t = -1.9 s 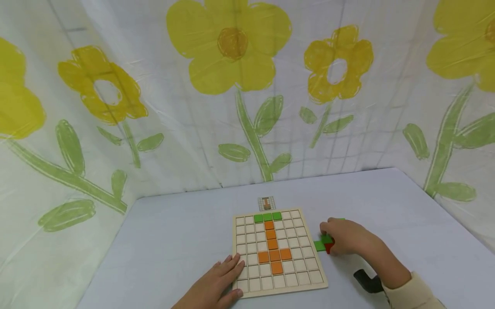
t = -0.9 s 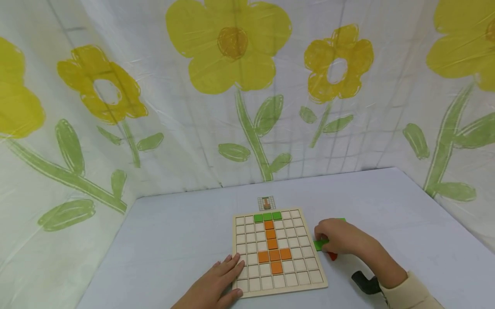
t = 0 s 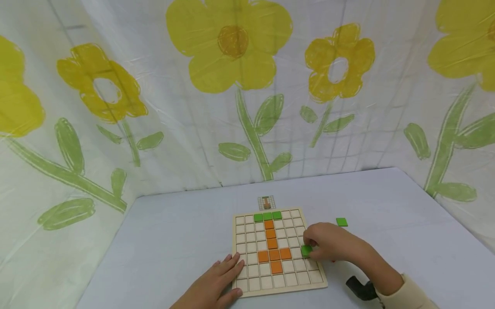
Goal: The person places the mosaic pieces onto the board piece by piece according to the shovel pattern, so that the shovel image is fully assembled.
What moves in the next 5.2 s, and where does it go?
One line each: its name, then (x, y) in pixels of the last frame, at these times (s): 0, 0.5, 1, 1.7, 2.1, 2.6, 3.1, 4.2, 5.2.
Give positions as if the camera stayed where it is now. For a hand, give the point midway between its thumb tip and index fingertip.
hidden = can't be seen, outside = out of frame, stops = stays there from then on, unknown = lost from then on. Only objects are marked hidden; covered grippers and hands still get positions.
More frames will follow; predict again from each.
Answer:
green square tile: (307, 251) (283, 266) (269, 268) (265, 268) stops
green square tile: hidden (330, 246) (330, 246) (330, 246) (330, 246) (330, 245) (325, 246) (311, 253) (291, 266)
right hand: (308, 254) (284, 268) (270, 271) (279, 271) (318, 255) (330, 247) (324, 250) (308, 258) (290, 272)

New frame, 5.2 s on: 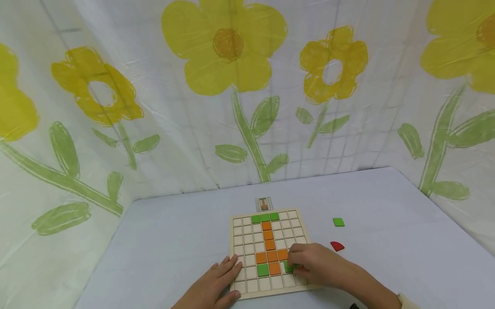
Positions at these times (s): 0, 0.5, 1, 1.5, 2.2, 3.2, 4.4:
green square tile: (338, 221) (338, 221) (338, 221) (338, 221) (337, 226) (334, 234) (288, 282)
right hand: (288, 273) (289, 283) (290, 286) (304, 258) (334, 233) (330, 240) (286, 287)

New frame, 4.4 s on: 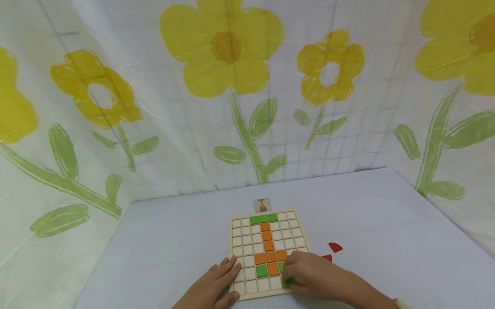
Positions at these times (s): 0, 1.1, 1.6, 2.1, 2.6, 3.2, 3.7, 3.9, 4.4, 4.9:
green square tile: (287, 282) (277, 283) (278, 293) (276, 285) stops
right hand: (285, 287) outside outside outside outside (310, 282) (318, 259) (318, 256) (318, 260) (315, 264)

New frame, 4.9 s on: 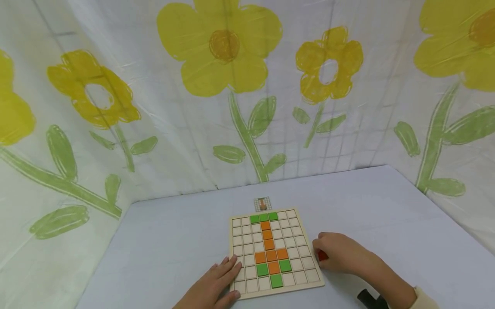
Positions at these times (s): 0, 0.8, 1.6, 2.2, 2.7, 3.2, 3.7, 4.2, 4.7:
red quarter-circle tile: (322, 255) (315, 254) (264, 284) stops
red quarter-circle tile: (336, 245) (336, 245) (336, 245) (336, 245) (336, 245) (333, 246) (330, 246) (325, 246) (319, 249)
right hand: (316, 262) (310, 261) (261, 290) (261, 287) (274, 290) (323, 248) (325, 249) (320, 253) (313, 256)

